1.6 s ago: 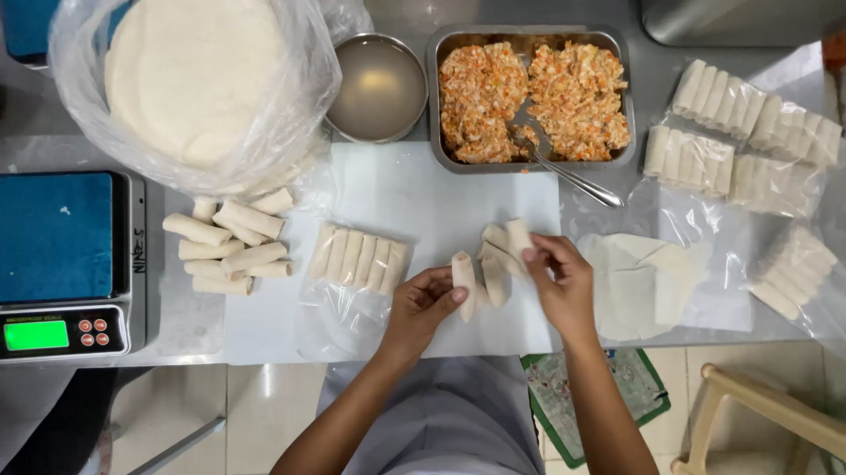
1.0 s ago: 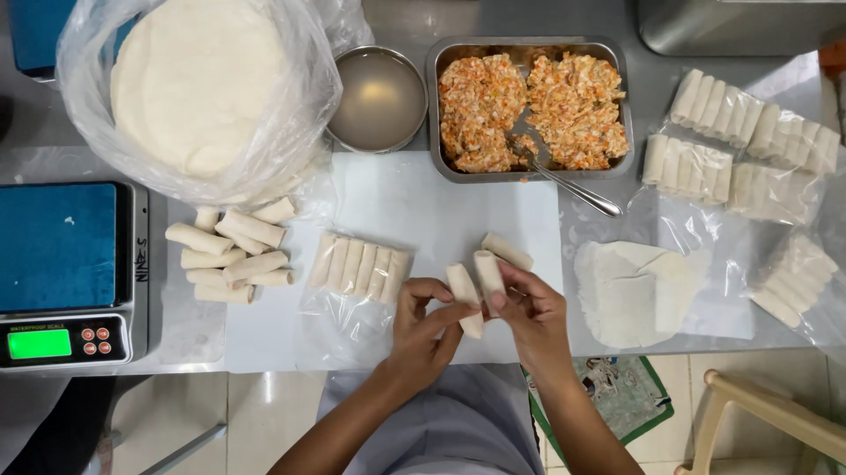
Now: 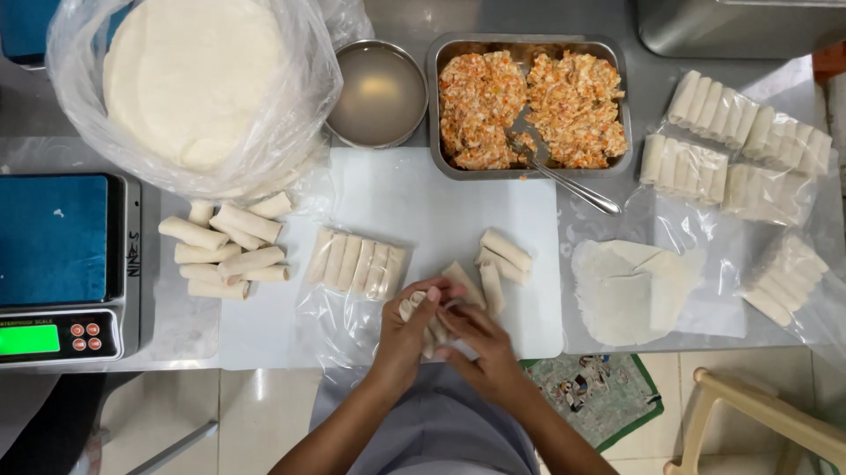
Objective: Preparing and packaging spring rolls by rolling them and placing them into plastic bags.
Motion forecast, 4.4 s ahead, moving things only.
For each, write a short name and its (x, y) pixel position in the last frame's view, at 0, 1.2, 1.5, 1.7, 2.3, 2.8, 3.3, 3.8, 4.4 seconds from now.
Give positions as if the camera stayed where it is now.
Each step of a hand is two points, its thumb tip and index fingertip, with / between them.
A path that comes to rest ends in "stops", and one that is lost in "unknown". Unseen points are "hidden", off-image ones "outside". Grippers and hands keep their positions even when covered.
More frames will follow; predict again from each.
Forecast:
bunch of four spring rolls: (426, 321) (457, 295) (456, 296) (455, 299) (455, 305) (458, 303) (435, 303) (463, 296) (457, 298)
left hand: (436, 291)/(449, 278) (472, 270)/(470, 246) (472, 275)/(474, 250) (467, 272)/(473, 250) (458, 281)/(470, 253) (444, 282)/(460, 253) (445, 280)/(441, 257) (472, 276)/(469, 254) (459, 270)/(464, 251)
right hand: (438, 351)/(438, 312) (483, 301)/(486, 273) (481, 305)/(482, 276) (479, 301)/(480, 275) (482, 318)/(477, 289) (469, 316)/(478, 279) (513, 278)/(516, 248) (496, 301)/(498, 267) (466, 318)/(481, 268)

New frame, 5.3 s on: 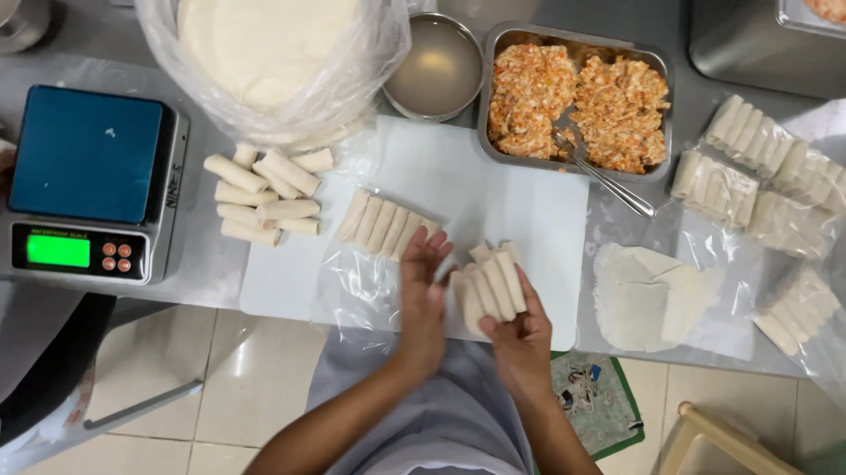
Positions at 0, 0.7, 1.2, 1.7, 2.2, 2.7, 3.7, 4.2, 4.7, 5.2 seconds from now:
clear plastic bag of spring rolls: (377, 245) (399, 262) (404, 265) (403, 272) (400, 279) (405, 283) (408, 278) (407, 276) (403, 273) (410, 272)
bunch of four spring rolls: (489, 289) (471, 419) (462, 350) (437, 322) (403, 304) (406, 306) (412, 300) stops
left hand: (437, 288)/(426, 235) (438, 334)/(431, 338) (434, 363)/(443, 356) (421, 374)/(439, 356) (421, 378)/(432, 361) (416, 375)/(436, 364) (391, 352)/(390, 333) (370, 284)/(375, 264) (379, 272)/(375, 260) (393, 272)/(390, 255)
right hand: (481, 320)/(515, 267) (483, 448)/(475, 372) (455, 378)/(484, 330) (438, 352)/(465, 304) (407, 331)/(431, 280) (433, 333)/(449, 288) (421, 337)/(417, 319) (413, 333)/(412, 322) (433, 337)/(439, 317) (438, 357)/(433, 316)

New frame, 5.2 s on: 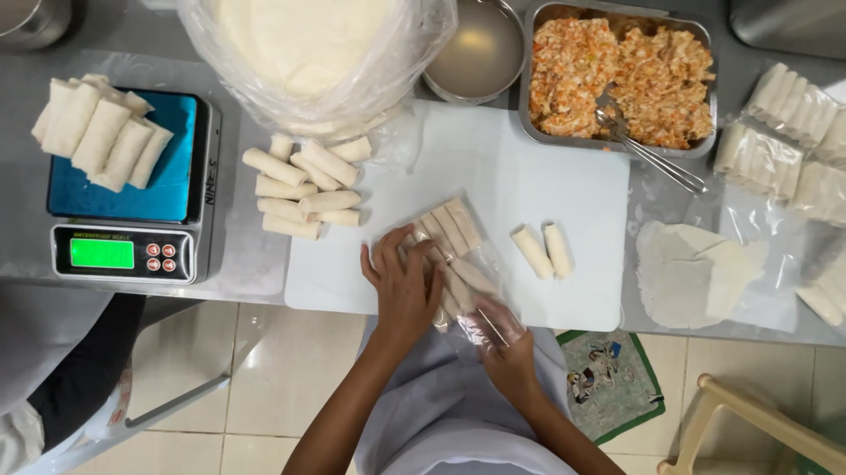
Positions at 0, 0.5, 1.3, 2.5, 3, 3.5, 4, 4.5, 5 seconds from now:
pair of spring rolls: (543, 251) (543, 251) (543, 251) (543, 251) (543, 251) (563, 247) (563, 263) (567, 270) (563, 276)
left hand: (439, 263)/(434, 246) (435, 269)/(437, 251) (423, 262)/(423, 241) (456, 276)/(442, 234) (481, 299)/(466, 249) (543, 282)/(525, 244) (545, 267)/(545, 240) (557, 277)/(566, 257) (551, 285)/(553, 267)
right hand: (482, 345)/(477, 305) (476, 326)/(479, 298) (474, 322)/(474, 322) (491, 351)/(489, 319) (495, 351)/(490, 348) (552, 264)/(566, 249) (594, 273)/(590, 250) (577, 292)/(587, 257) (585, 293)/(584, 262)

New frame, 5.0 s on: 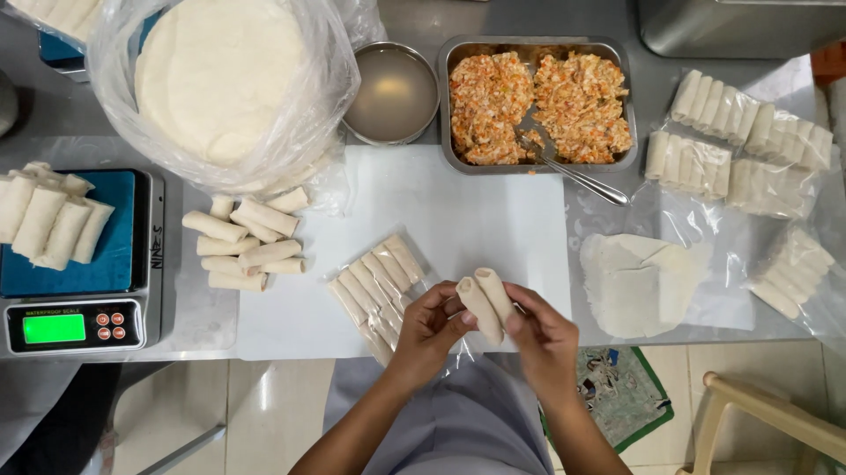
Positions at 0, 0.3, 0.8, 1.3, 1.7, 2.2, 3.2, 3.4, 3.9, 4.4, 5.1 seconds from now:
clear plastic bag of spring rolls: (385, 296) (385, 296) (385, 296) (385, 296) (389, 298) (381, 307) (375, 308) (375, 310) (372, 311) (388, 309) (387, 309)
pair of spring rolls: (486, 303) (488, 301) (482, 306) (439, 281) (419, 104) (437, 110) (518, 353) (480, 361) (452, 324) (444, 316) (421, 299)
left hand: (472, 315)/(474, 296) (470, 313)/(475, 292) (472, 326)/(451, 275) (432, 305)/(419, 263) (321, 293)/(326, 275) (306, 317)/(303, 320) (445, 340)/(446, 340) (443, 352)/(444, 353) (423, 299)/(426, 287) (471, 296)/(466, 295) (448, 260)/(462, 257)
right hand: (509, 318)/(509, 286) (516, 308)/(514, 282) (478, 331)/(498, 290) (451, 296)/(446, 263) (423, 116)/(421, 92) (444, 122)/(449, 103) (514, 367)/(574, 354) (480, 382)/(495, 353) (450, 337)/(463, 320) (441, 333)/(457, 303) (456, 326)/(482, 274)

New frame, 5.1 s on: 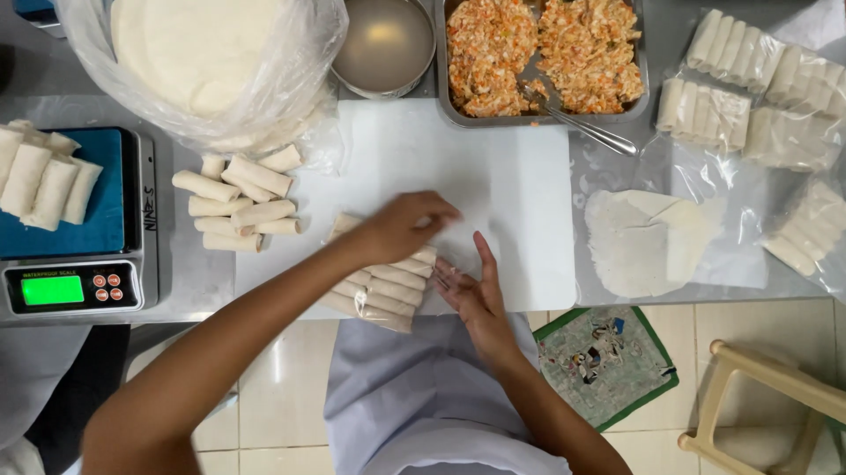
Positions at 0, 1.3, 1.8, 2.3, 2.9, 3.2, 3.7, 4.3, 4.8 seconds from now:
left hand: (443, 221)/(459, 218) (418, 301)/(391, 242) (427, 297)/(393, 239) (446, 325)/(415, 245) (376, 255)/(349, 212) (369, 263)/(329, 217) (375, 272)/(354, 236) (358, 278)/(345, 250) (454, 375)/(431, 377)
right hand: (454, 289)/(481, 236) (447, 290)/(470, 233) (437, 300)/(456, 238) (442, 305)/(474, 233) (442, 318)/(466, 255) (448, 319)/(472, 261) (437, 333)/(470, 269) (437, 339)/(480, 270) (474, 305)/(483, 280)

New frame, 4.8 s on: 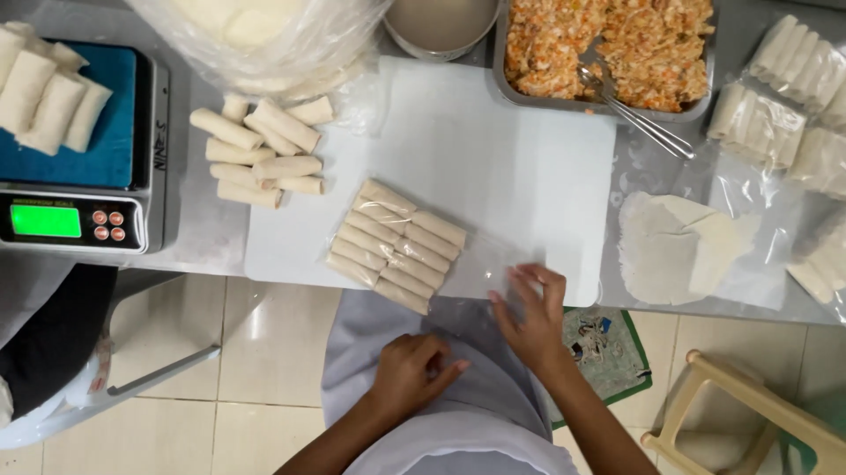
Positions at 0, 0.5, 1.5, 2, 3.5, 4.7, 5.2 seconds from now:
left hand: (465, 362)/(442, 361) (451, 325)/(444, 334) (378, 301)/(361, 288) (379, 267)/(365, 248) (348, 261)/(341, 250) (382, 252)/(361, 230) (410, 284)/(394, 246)
right hand: (494, 294)/(510, 270) (429, 300)/(429, 279) (422, 311)/(414, 304) (427, 292)/(382, 282) (445, 295)/(425, 285) (419, 290)/(391, 268) (426, 276)/(403, 253)

